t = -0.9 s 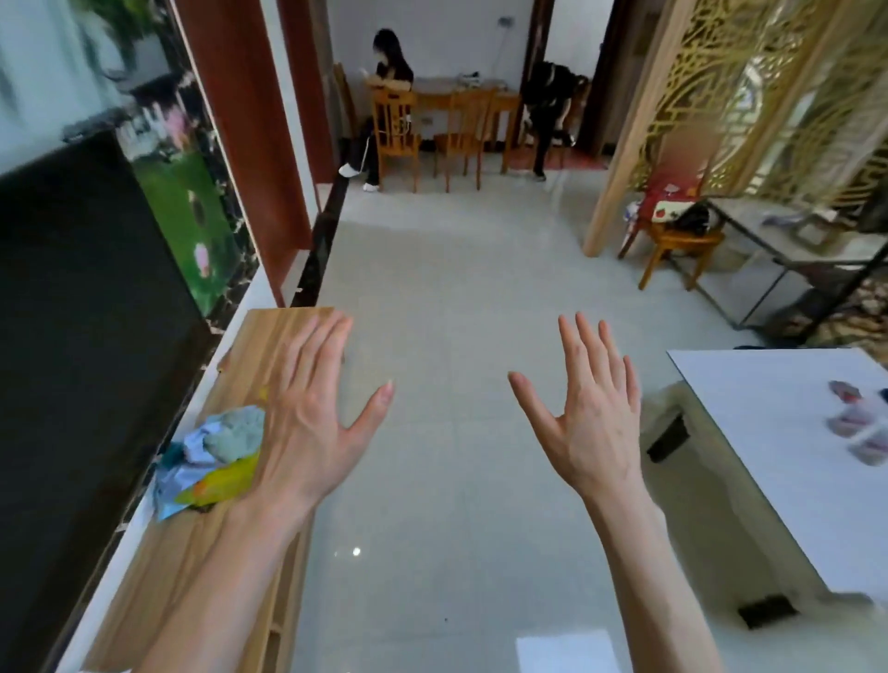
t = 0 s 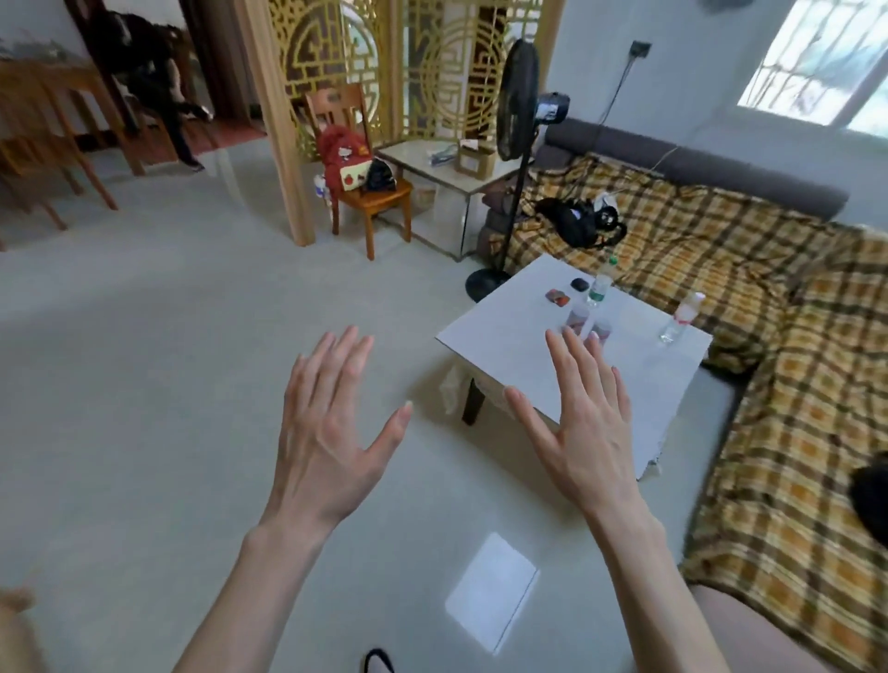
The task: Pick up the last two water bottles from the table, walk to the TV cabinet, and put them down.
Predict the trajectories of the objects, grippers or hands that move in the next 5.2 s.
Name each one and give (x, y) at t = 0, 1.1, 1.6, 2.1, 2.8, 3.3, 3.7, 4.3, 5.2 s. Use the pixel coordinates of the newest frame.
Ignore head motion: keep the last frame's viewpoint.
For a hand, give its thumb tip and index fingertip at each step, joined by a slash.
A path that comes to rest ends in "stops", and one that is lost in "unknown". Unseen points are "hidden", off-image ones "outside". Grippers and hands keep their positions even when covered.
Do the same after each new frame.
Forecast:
clear water bottle with green cap: (601, 284) (601, 284) (601, 284) (601, 284) (601, 284) (601, 284) (603, 285) (627, 280) (687, 273)
water bottle with white cap and red label: (680, 319) (680, 319) (680, 319) (680, 319) (680, 319) (680, 319) (676, 318) (678, 304) (728, 300)
left hand: (398, 403)/(361, 336) (593, 225)/(590, 191) (616, 204)/(614, 180) (627, 179)/(628, 164) (631, 241)/(634, 230) (622, 264)/(625, 253) (612, 269)/(615, 265) (639, 260)/(640, 254) (711, 244)/(711, 237)
right hand: (518, 386)/(558, 332) (641, 247)/(687, 223) (655, 217)/(694, 199) (673, 200)/(709, 186) (680, 250)/(708, 243) (690, 280)/(705, 276) (685, 300)/(690, 296) (688, 277)/(694, 276) (751, 252)/(763, 256)

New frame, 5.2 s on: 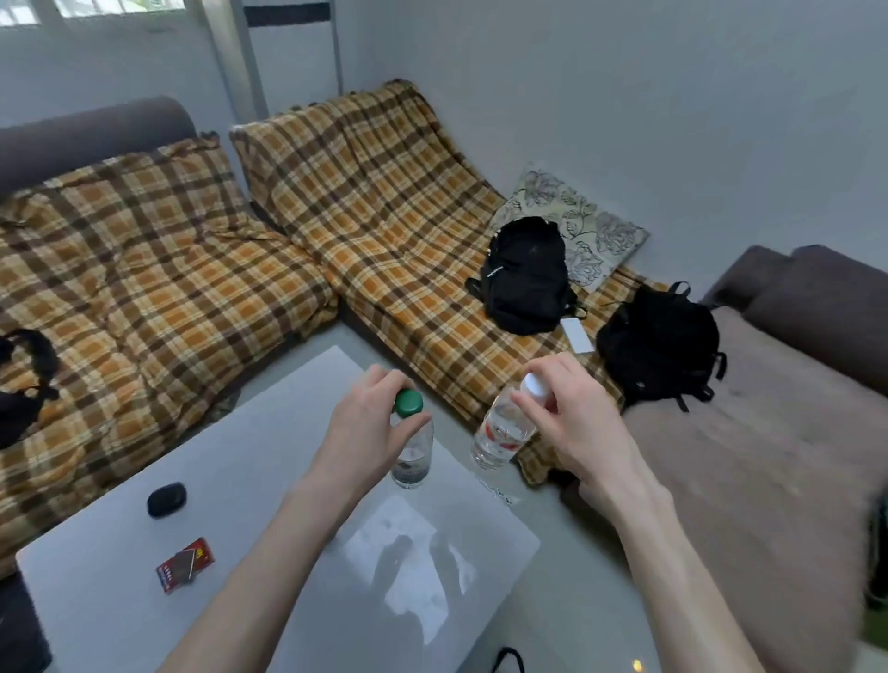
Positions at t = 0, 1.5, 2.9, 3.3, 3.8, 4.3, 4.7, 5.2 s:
clear water bottle with green cap: (411, 441) outside outside outside outside outside outside outside
water bottle with white cap and red label: (506, 423) outside outside outside outside outside outside outside
left hand: (429, 412)/(409, 402) outside outside outside outside outside outside outside
right hand: (516, 391)/(525, 377) outside outside outside outside outside outside outside

